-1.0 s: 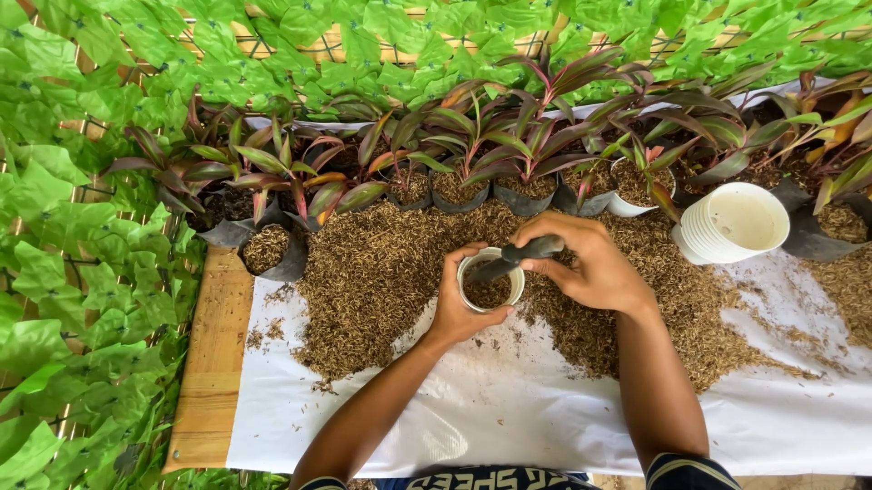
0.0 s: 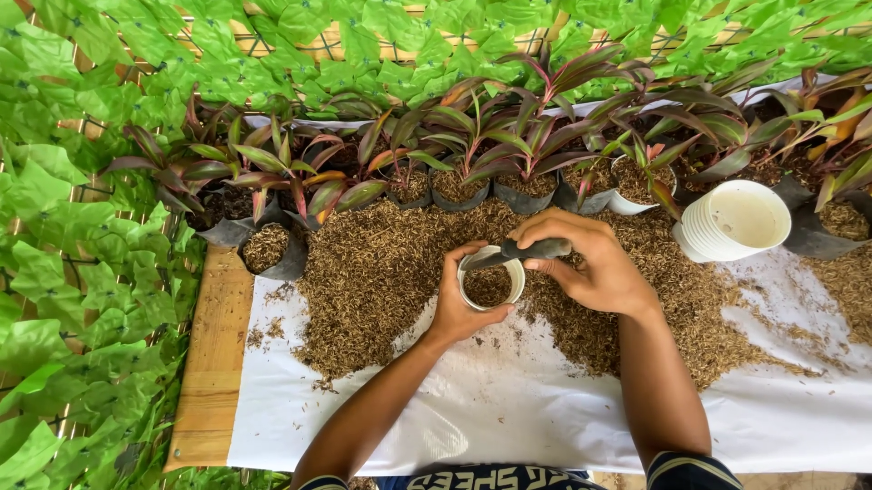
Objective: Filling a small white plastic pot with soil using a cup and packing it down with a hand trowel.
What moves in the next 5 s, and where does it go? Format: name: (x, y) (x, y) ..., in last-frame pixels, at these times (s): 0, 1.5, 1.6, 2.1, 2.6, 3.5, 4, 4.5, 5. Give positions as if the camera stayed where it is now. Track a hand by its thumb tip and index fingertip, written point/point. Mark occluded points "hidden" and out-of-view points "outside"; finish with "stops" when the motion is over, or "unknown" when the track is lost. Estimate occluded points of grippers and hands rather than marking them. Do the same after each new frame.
dark hand trowel: (515, 253) (512, 280) (527, 270) (566, 213) (569, 238) (563, 234) (582, 251) (570, 268) (573, 243)
right hand: (528, 262)/(510, 249) (535, 284)/(509, 274) (546, 278)/(529, 263) (571, 213)/(588, 195) (589, 252)/(591, 239) (589, 248)/(579, 228) (603, 262)/(611, 243) (597, 271)/(591, 263) (596, 250)/(593, 239)

